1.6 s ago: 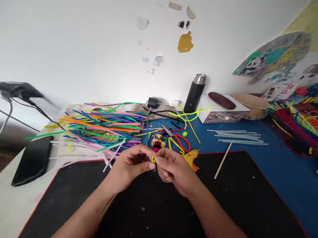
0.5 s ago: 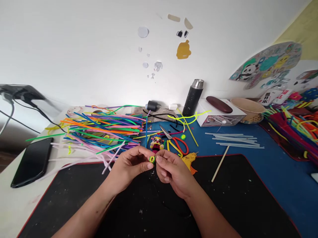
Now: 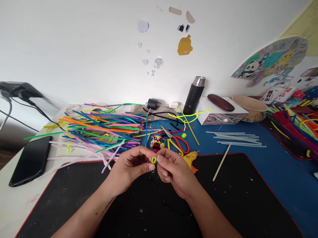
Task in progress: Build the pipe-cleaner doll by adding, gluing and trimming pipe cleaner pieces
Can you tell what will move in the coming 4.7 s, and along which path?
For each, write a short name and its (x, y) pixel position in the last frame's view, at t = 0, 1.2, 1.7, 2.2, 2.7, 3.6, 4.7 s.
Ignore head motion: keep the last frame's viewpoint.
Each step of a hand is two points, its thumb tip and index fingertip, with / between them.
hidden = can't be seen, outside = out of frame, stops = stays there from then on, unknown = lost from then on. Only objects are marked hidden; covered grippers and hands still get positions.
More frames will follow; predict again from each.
small neon yellow pipe-cleaner ring: (154, 160) (153, 157) (154, 156) (153, 155) (149, 152) (153, 155) (150, 152)
left hand: (156, 166)/(155, 159) (154, 161)/(156, 152) (154, 156)/(151, 156) (153, 155)/(150, 161) (149, 150)/(147, 155) (155, 157)/(150, 161) (151, 151)/(148, 157)
right hand: (156, 155)/(157, 160) (155, 153)/(156, 158) (156, 153)/(156, 159) (155, 153)/(155, 157) (175, 153)/(172, 154) (182, 151)/(181, 154) (172, 153)/(171, 155)

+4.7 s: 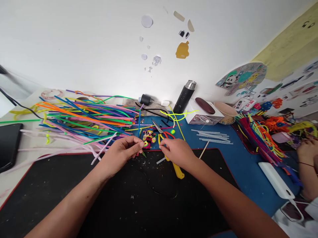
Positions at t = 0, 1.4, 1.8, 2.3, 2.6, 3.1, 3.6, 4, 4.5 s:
small neon yellow pipe-cleaner ring: (146, 143) (146, 144) (147, 143) (147, 144) (149, 153) (149, 160) (151, 162) (147, 164) (144, 164)
short yellow pipe-cleaner piece: hidden (154, 147) (151, 145) (150, 145) (153, 148) (153, 152) stops
left hand: (148, 143)/(142, 149) (149, 144)/(144, 151) (149, 143)/(144, 149) (151, 146)/(146, 149) (150, 155)/(147, 159) (145, 162)/(145, 167) (148, 163)/(148, 168) (144, 162)/(143, 167) (148, 157)/(146, 162)
right hand: (162, 147)/(161, 148) (154, 144)/(154, 147) (152, 143)/(152, 146) (151, 142)/(151, 146) (155, 145)/(155, 149) (154, 149)/(154, 153) stops

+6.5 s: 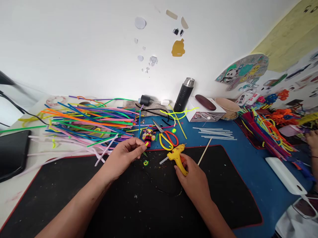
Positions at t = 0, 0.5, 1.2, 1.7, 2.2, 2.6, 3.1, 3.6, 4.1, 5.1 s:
short yellow pipe-cleaner piece: (147, 143) (147, 145) (151, 155) (143, 141) (135, 133) (137, 134) (137, 134) (137, 134) (140, 137) (123, 126)
yellow hot glue gun: (177, 156) (187, 157) (165, 144) (168, 145) (161, 142) (162, 145) (162, 145) (161, 145) (161, 147) (197, 149)
left hand: (149, 146)/(144, 150) (150, 146)/(144, 152) (152, 157)/(149, 160) (146, 142)/(143, 148) (137, 134)/(135, 140) (138, 135)/(137, 140) (139, 134)/(137, 140) (139, 135)/(136, 141) (142, 137)/(138, 143) (125, 129)/(123, 134)
right hand: (177, 165)/(179, 155) (186, 163)/(189, 156) (167, 152)/(163, 146) (166, 144)/(156, 149) (156, 142)/(154, 153) (155, 145)/(155, 161) (157, 143)/(158, 162) (155, 146)/(150, 155) (154, 147)/(149, 155) (200, 145)/(187, 147)

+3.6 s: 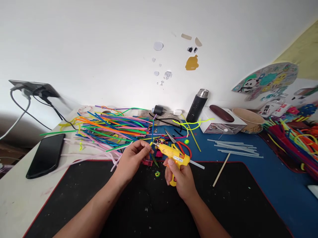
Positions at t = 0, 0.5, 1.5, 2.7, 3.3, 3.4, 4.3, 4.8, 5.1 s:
short yellow pipe-cleaner piece: (151, 144) (153, 147) (139, 136) (140, 136) (137, 135) (138, 136) (143, 138) (152, 145) (155, 148)
yellow hot glue gun: (174, 157) (174, 159) (214, 165) (201, 164) stops
pink lighter: (147, 163) (147, 163) (147, 163) (147, 163) (137, 160) (137, 160) (154, 152) (163, 158) (164, 158)
left hand: (153, 145)/(150, 150) (155, 147)/(152, 152) (141, 138)/(138, 143) (141, 138)/(139, 144) (139, 137)/(138, 143) (139, 138)/(138, 143) (144, 139)/(143, 145) (152, 147)/(150, 150) (154, 151)/(152, 154)
right hand: (169, 157)/(163, 166) (168, 158)/(162, 166) (217, 161)/(202, 162) (194, 185)/(192, 191) (140, 164)/(144, 161) (140, 165)/(143, 160) (151, 155)/(152, 156) (153, 157)/(163, 169) (153, 159)/(164, 169)

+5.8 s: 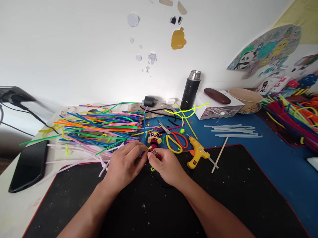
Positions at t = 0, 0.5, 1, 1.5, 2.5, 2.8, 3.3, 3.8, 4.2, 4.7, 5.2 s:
short yellow pipe-cleaner piece: (150, 148) (150, 149) (148, 148) (148, 152) (141, 141) (145, 144) (148, 147) (149, 149) stops
pink lighter: (155, 153) (154, 153) (153, 153) (153, 156) (152, 152) (156, 149) (159, 149) stops
left hand: (146, 152)/(150, 152) (147, 153)/(150, 153) (148, 149)/(147, 153) (148, 153)/(144, 158) (142, 142)/(139, 150) (145, 144)/(142, 150) (149, 147)/(148, 151) (152, 150)/(150, 154) (153, 152)/(154, 154) (152, 150)/(151, 152) (152, 151)/(151, 152)
right hand: (146, 154)/(157, 162) (145, 154)/(157, 161) (146, 156)/(156, 163) (145, 157)/(157, 164) (144, 154)/(153, 160) (149, 147)/(154, 153) (150, 148)/(152, 150) (151, 148)/(152, 150) stops

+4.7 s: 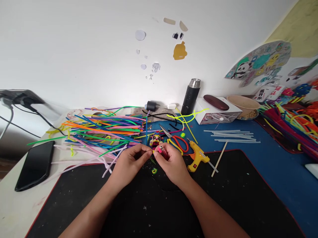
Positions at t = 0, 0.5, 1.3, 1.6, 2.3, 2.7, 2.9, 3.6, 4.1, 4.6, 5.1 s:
pink lighter: (161, 151) (162, 150) (163, 152) (163, 153) (162, 152) (163, 152) (163, 149) (158, 158) stops
left hand: (154, 152)/(153, 154) (155, 153)/(153, 154) (151, 149)/(149, 151) (152, 151)/(151, 152) (154, 153)/(151, 154) (154, 154)/(150, 156) (153, 152)/(148, 154) (152, 149)/(147, 153) (155, 153)/(149, 155) stops
right hand: (153, 152)/(157, 155) (155, 150)/(156, 153) (156, 153)/(158, 154) (155, 154)/(158, 155) (155, 153)/(157, 155) (155, 152)/(157, 155) (155, 150)/(157, 153) (149, 158)/(160, 167) (149, 161)/(156, 167) (150, 160)/(158, 166) (150, 160)/(159, 166)

